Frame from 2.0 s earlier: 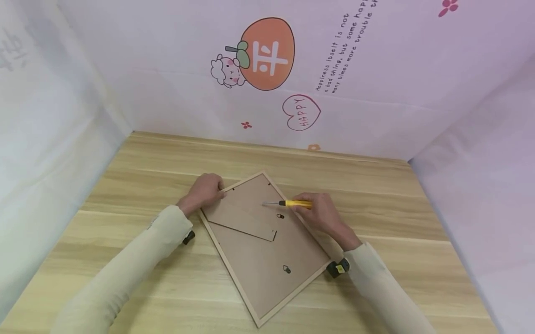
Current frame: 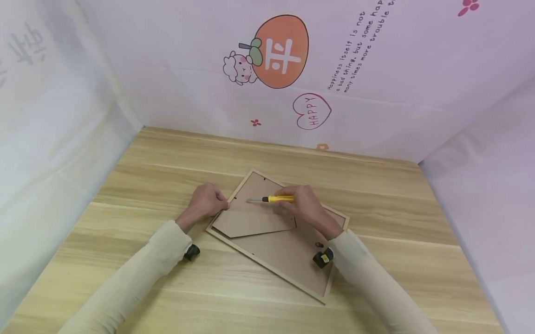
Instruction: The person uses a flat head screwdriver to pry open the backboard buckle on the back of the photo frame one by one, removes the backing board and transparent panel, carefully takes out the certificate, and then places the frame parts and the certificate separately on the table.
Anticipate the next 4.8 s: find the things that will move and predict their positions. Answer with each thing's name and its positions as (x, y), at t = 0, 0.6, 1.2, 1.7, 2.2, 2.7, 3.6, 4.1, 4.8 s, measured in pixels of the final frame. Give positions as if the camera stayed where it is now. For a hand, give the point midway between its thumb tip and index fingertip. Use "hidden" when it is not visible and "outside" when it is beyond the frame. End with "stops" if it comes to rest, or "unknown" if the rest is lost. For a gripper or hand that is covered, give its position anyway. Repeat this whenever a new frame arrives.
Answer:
wooden photo frame: (279, 231) (283, 228) (289, 225) stops
yellow-handled flat head screwdriver: (272, 199) (271, 199) (270, 203) (270, 205) (273, 206) (272, 206) (265, 209) stops
left hand: (232, 206) (235, 210) (239, 217) (239, 221) (247, 181) (251, 178) (246, 182) (245, 180) (243, 187)
right hand: (282, 201) (281, 201) (279, 204) (279, 207) (283, 209) (282, 209) (274, 211) stops

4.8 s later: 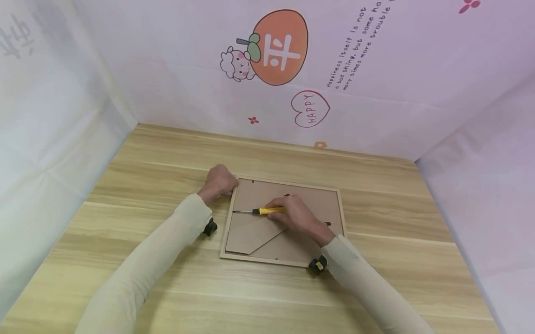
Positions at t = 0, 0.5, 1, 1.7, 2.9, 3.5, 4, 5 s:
yellow-handled flat head screwdriver: (262, 212) (261, 209) (258, 207) (255, 206) (251, 204) (255, 204) stops
right hand: (272, 213) (270, 210) (267, 207) (260, 205) (253, 204) (263, 207) stops

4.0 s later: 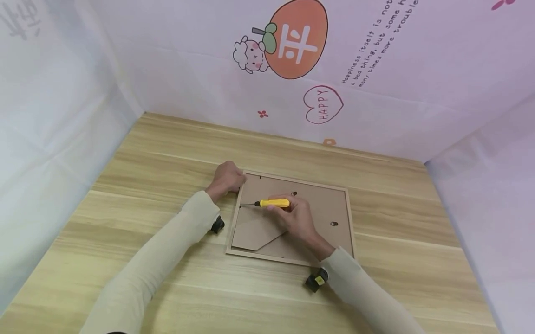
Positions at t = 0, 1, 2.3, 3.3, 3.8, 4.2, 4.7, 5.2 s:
yellow-handled flat head screwdriver: (265, 203) (264, 205) (255, 197) (249, 193) (256, 195) (261, 202) (267, 209) (273, 212)
right hand: (273, 205) (271, 205) (256, 198) (248, 197) (256, 198) (265, 202) (276, 212) (282, 214)

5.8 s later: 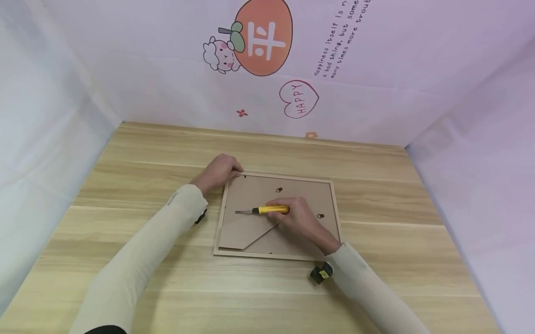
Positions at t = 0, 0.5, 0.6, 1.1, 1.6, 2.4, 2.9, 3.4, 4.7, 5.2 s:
wooden photo frame: (278, 214) (277, 214) (277, 213) (273, 210) (272, 206) (268, 202) (265, 200) (264, 198) (261, 197) (257, 195)
left hand: (247, 172) (244, 173) (242, 173) (231, 175) (225, 178) (215, 188) (210, 198) (209, 210) (227, 184) (221, 189)

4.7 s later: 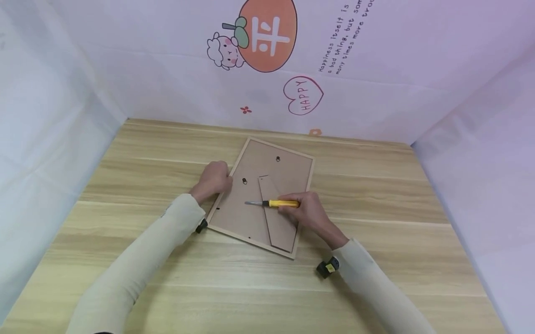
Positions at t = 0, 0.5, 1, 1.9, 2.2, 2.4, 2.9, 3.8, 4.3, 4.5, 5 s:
yellow-handled flat head screwdriver: (273, 203) (270, 203) (264, 206) (253, 215) (252, 215) (251, 214) (248, 213) (228, 210) (228, 209) (233, 210) (250, 216)
left hand: (231, 181) (224, 186) (223, 190) stops
right hand: (283, 206) (281, 205) (275, 208) (264, 215) (262, 215) (262, 214) (259, 213) (231, 211) (231, 210) (239, 210) (261, 214)

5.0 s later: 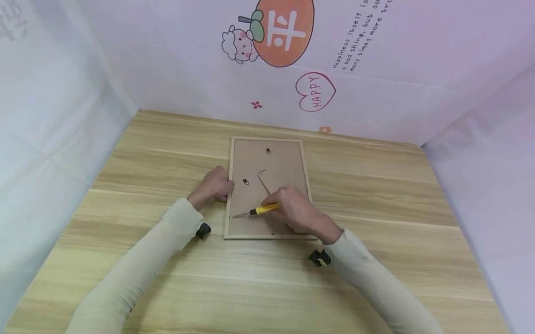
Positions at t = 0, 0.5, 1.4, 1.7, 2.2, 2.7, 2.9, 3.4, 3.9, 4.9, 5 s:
yellow-handled flat head screwdriver: (260, 211) (272, 212) (353, 209) (376, 214) (402, 221) (411, 222) (413, 222) (421, 224) (422, 225) (421, 224) (415, 213)
right hand: (271, 210) (283, 214) (363, 212) (384, 217) (409, 226) (419, 226) (421, 227) (428, 229) (429, 231) (428, 223) (415, 216)

